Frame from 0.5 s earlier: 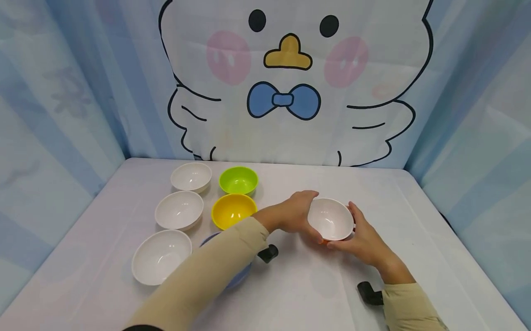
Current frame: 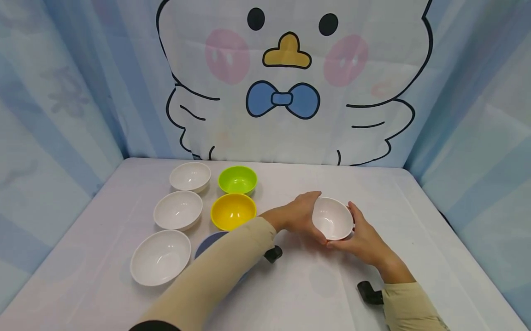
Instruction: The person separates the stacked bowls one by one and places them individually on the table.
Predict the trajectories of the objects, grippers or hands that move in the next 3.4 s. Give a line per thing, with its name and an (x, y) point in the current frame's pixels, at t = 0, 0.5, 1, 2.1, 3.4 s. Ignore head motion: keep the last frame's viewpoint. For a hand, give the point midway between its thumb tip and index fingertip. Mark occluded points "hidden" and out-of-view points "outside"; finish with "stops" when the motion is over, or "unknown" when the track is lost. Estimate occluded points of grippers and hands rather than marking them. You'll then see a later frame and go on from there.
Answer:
small white bowl: (331, 220) (333, 220) (321, 201) (222, 188) (125, 210)
left hand: (325, 215) (328, 216) (316, 198) (220, 187) (127, 207)

